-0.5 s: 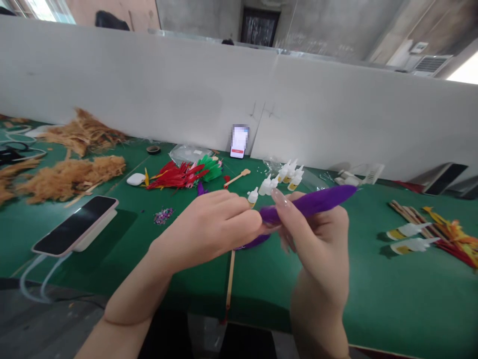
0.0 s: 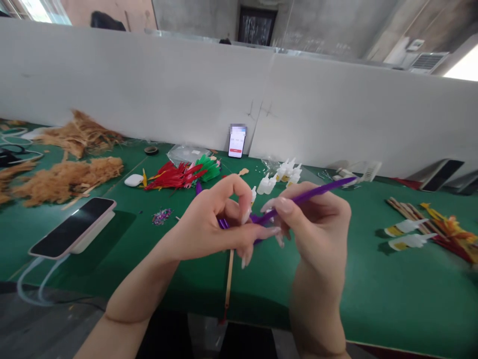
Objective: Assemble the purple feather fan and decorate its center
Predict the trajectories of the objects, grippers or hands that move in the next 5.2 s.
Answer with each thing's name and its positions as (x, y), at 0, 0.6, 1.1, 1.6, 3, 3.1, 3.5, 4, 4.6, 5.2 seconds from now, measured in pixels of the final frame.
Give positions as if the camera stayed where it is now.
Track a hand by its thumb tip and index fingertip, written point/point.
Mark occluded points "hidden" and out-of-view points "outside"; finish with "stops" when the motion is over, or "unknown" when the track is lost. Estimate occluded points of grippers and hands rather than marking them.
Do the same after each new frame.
single purple feather: (306, 196) (316, 190) (322, 192) (304, 193) (196, 148) (188, 148) (182, 152) (197, 143) (194, 147) (207, 140)
left hand: (264, 230)/(245, 217) (260, 199)/(251, 216) (259, 200)/(245, 214) (275, 239)/(252, 243) (224, 191)/(221, 208) (222, 194)/(221, 208) (215, 195)/(210, 214) (227, 200)/(219, 210) (214, 185)/(217, 202) (241, 203)/(222, 220)
right hand: (271, 200)/(274, 208) (281, 186)/(281, 205) (286, 184)/(285, 204) (269, 195)/(273, 215) (225, 215)/(226, 247) (226, 214)/(227, 251) (221, 219)/(221, 256) (226, 225)/(226, 260) (220, 224)/(222, 254) (229, 225)/(235, 248)

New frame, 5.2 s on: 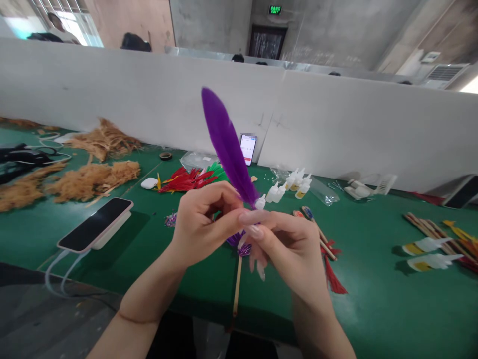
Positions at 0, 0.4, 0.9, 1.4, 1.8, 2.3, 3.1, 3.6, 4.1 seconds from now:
single purple feather: (230, 152) (249, 161) (234, 178) (218, 168) (155, 203) (219, 177) (239, 153) (234, 156) (239, 149)
left hand: (260, 207)/(240, 222) (271, 222)/(245, 225) (266, 228)/(250, 233) (257, 220)/(230, 239) (250, 238)/(225, 248) (251, 203)/(231, 232) (161, 179)/(161, 229) (274, 231)/(252, 242) (264, 218)/(257, 227)
right hand: (246, 227)/(250, 250) (243, 237)/(256, 255) (244, 256)/(249, 271) (238, 251)/(247, 273) (234, 251)/(243, 276) (244, 250)/(248, 282) (276, 217)/(265, 260) (274, 220)/(263, 260) (273, 225)/(267, 265)

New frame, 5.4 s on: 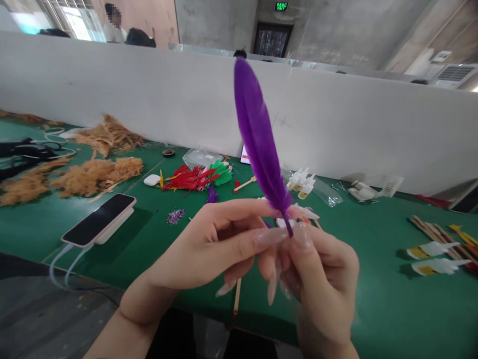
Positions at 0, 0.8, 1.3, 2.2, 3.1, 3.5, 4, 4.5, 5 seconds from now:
single purple feather: (260, 145) (294, 153) (292, 169) (314, 166) (258, 126) (275, 145) (269, 162) (287, 165) (293, 169)
left hand: (282, 233)/(301, 225) (258, 219)/(268, 211) (261, 217)/(271, 213) (271, 221)/(279, 238) (261, 205)/(270, 215) (274, 220)/(271, 246) (282, 230)/(287, 246) (276, 227)/(279, 246) (271, 226)/(269, 247)
right hand: (287, 234)/(274, 278) (282, 225)/(272, 202) (280, 219)/(269, 203) (290, 223)/(279, 215) (331, 227)/(323, 207) (318, 228)/(302, 208) (302, 232)/(290, 209) (294, 230)/(278, 214) (294, 227)/(278, 215)

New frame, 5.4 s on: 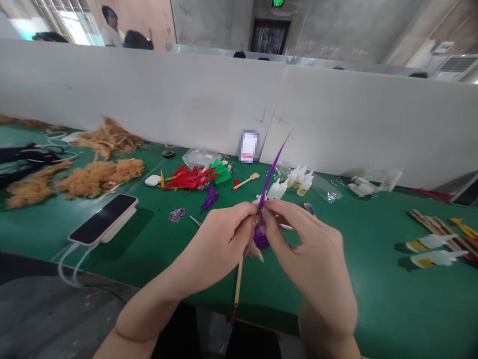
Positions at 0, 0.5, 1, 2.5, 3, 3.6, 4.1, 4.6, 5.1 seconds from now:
single purple feather: (270, 174) (169, 199) (121, 220) (129, 223) (143, 214) (142, 216) (144, 218) (153, 213) (167, 211)
left hand: (256, 217)/(261, 234) (182, 242)/(186, 260) (146, 230)/(153, 232) (149, 232)/(156, 238) (153, 230)/(157, 237) (154, 231)/(159, 239) (154, 231)/(160, 239) (166, 230)/(170, 236) (180, 226)/(176, 240)
right hand: (271, 214)/(259, 211) (213, 219)/(204, 216) (181, 215)/(171, 216) (179, 214)/(168, 212) (175, 215)/(170, 217) (170, 218)/(174, 219) (168, 219)/(170, 218) (178, 227)/(180, 207) (184, 226)/(188, 206)

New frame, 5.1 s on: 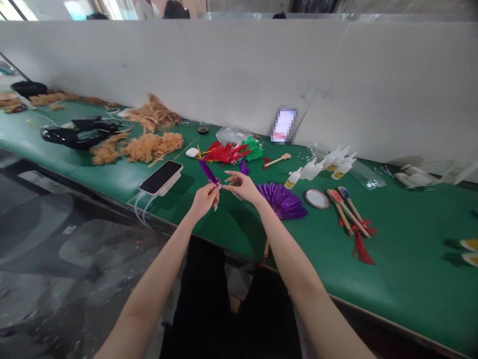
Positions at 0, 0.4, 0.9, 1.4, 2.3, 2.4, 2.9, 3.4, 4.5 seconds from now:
single purple feather: (209, 174) (208, 172) (210, 170) (214, 172) (258, 160) (257, 160) (258, 162) (258, 161) (267, 198)
left hand: (221, 187)/(217, 198) (220, 188)/(221, 195) (221, 189)/(223, 193) (224, 191)/(224, 195) (213, 181)/(215, 181) (212, 181)/(214, 180) (209, 177)/(215, 176) (213, 183)/(215, 180) (268, 193)/(264, 196)
right hand: (223, 188)/(225, 173) (225, 188)/(226, 175) (226, 189)/(226, 177) (227, 181)/(222, 177) (250, 163)/(245, 167) (249, 164)/(244, 168) (248, 164)/(244, 170) (248, 164)/(243, 170) (267, 225)/(266, 222)

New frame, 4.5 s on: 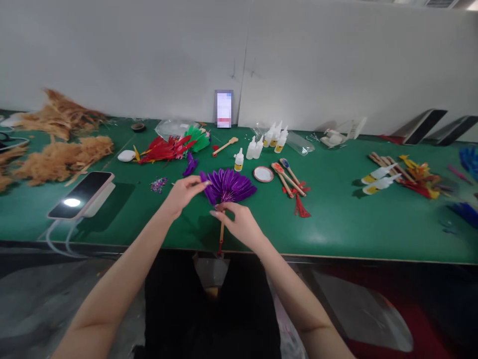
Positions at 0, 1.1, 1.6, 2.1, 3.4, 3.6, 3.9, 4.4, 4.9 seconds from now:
single purple feather: (208, 188) (207, 194) (208, 195) (211, 195) (211, 198) (212, 199) (214, 198) (211, 200) hidden
purple feather fan with wooden handle: (226, 194) (228, 206) stops
left hand: (208, 184)/(206, 187) (203, 184)/(200, 192) (204, 186)/(203, 193) (208, 189)/(207, 195) (211, 190)/(207, 197) (212, 191)/(208, 199) (214, 192)/(210, 199) (215, 194)/(206, 195) (192, 187)/(193, 185)
right hand: (211, 216)/(213, 213) (228, 224)/(227, 200) (227, 224)/(227, 203) (227, 224)/(227, 204) (227, 223)/(227, 203) (228, 223)/(227, 204) (228, 223)/(226, 204) (227, 223)/(227, 204) (229, 223)/(229, 200)

